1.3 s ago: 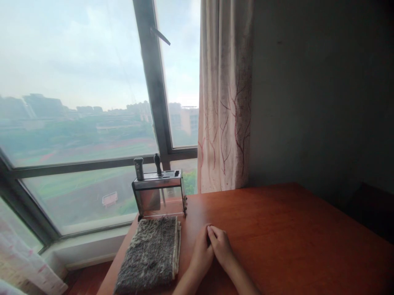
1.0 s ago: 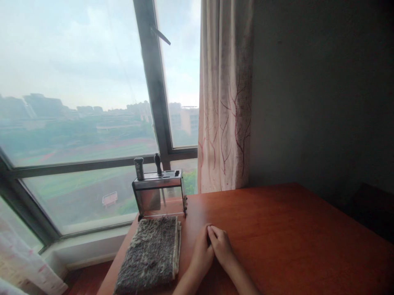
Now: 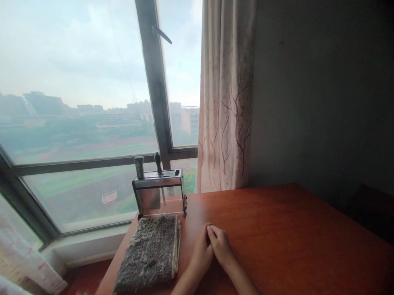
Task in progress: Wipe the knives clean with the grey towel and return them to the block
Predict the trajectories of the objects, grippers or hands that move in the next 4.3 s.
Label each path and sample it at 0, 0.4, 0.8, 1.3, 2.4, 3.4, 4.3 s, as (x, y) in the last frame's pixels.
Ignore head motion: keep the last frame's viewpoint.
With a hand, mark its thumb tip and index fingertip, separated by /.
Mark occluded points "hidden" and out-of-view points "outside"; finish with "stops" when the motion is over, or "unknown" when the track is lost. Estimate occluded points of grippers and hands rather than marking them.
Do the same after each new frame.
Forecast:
grey folded towel: (150, 252) (150, 252) (157, 247) (172, 250) (207, 255) stops
clear and steel knife block: (159, 194) (159, 194) (159, 194) (159, 194) (159, 194) (190, 196) (202, 194)
black-handled cleaver: (147, 189) (147, 189) (147, 189) (147, 189) (147, 189) (179, 190) (189, 189)
left hand: (214, 239)/(214, 228) (202, 234)/(204, 219) (155, 232)/(154, 221) (164, 238)/(162, 227) (144, 207)/(141, 199) unknown
right hand: (208, 226)/(205, 238) (210, 224)/(206, 236) (210, 224)/(206, 236) (207, 229)/(205, 239) (211, 207)/(210, 200) (212, 197)/(212, 177) (225, 218)/(224, 217)

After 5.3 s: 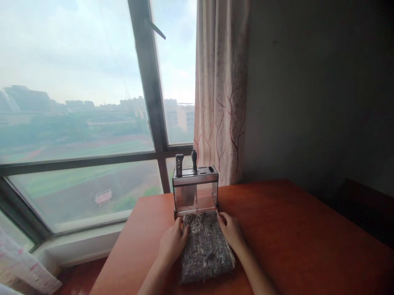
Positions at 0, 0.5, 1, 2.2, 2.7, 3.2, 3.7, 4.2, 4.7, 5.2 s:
grey folded towel: (205, 246) (204, 241) (204, 242) (204, 242) (204, 242) (204, 242) (204, 242) (204, 242) (202, 250) (206, 237)
black-handled cleaver: (184, 187) (184, 187) (184, 186) (184, 186) (185, 170) (184, 148) (182, 175) (181, 208) (183, 217) (179, 218)
left hand: (187, 226)/(184, 224) (169, 195)/(167, 191) (186, 159)/(183, 159) (189, 160)/(182, 161) (190, 144)/(181, 147) (188, 119)/(177, 119) unknown
right hand: (219, 216)/(216, 216) (215, 222)/(217, 210) (215, 222)/(219, 208) (216, 221)/(219, 207) (216, 221)/(219, 207) (216, 221)/(219, 208) (216, 221)/(217, 209) (217, 223)/(214, 221) (212, 229)/(212, 216) (220, 219)/(208, 222)

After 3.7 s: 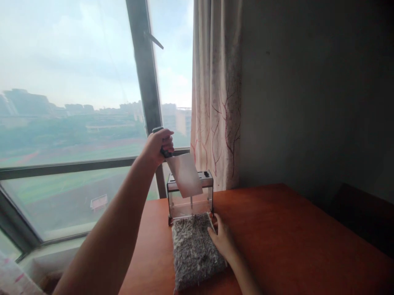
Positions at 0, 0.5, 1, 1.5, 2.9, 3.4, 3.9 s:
grey folded towel: (197, 249) (197, 249) (195, 258) (199, 244) (223, 226) (219, 229) (223, 231)
black-handled cleaver: (178, 180) (175, 214) (178, 223) (174, 224) (200, 211) (209, 213) (210, 217)
right hand: (212, 228)/(213, 215) (213, 229)/(210, 228) (208, 236)/(208, 222) (215, 225)/(203, 229) (243, 212)/(229, 206) (237, 213)/(222, 208) (239, 212)/(227, 207)

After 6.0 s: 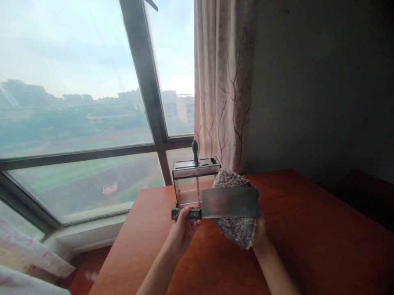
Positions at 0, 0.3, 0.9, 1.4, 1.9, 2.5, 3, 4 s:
grey folded towel: (237, 220) (255, 200) (230, 200) (226, 203) (231, 201) (233, 200) (219, 209) (239, 199)
black-handled cleaver: (218, 205) (210, 201) (203, 208) (197, 211) (203, 203) (205, 201) (185, 213) (211, 201)
left hand: (191, 206)/(196, 208) (184, 203)/(188, 204) (191, 206)/(195, 206) (194, 210)/(200, 206) stops
right hand: (252, 199)/(241, 192) (271, 197)/(257, 187) (222, 218)/(218, 198) (219, 220)/(218, 200) (219, 219)/(218, 198) (223, 215)/(222, 194) (214, 227)/(205, 207) (226, 210)/(230, 192)

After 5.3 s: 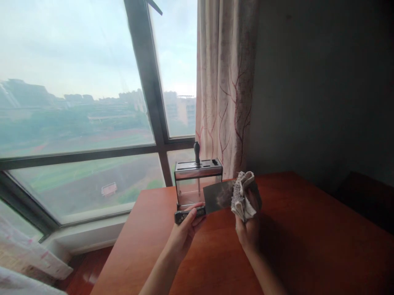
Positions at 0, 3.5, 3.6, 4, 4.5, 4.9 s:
grey folded towel: (246, 197) hidden (239, 227) (244, 209) (239, 211) (235, 211)
black-handled cleaver: (217, 199) (217, 205) (217, 203) (212, 194) (215, 190) (213, 189)
left hand: (195, 210)/(200, 204) (189, 207)/(192, 213) (187, 207)/(191, 212) (185, 207)/(189, 209) (194, 211)/(196, 208) (194, 208)/(202, 203)

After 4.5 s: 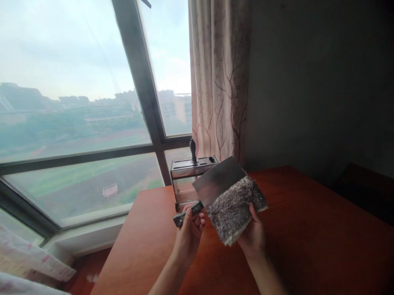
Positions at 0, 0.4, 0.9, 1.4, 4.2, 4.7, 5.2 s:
grey folded towel: (236, 208) (232, 208) (234, 208) (233, 208) hidden (238, 200) (231, 202)
black-handled cleaver: (211, 188) (209, 187) (211, 187) (213, 189) (223, 196) (220, 195) (217, 197)
left hand: (191, 210)/(193, 207) (191, 207)/(199, 201) (192, 207)/(201, 202) (191, 208)/(196, 204) (207, 218)/(207, 209) stops

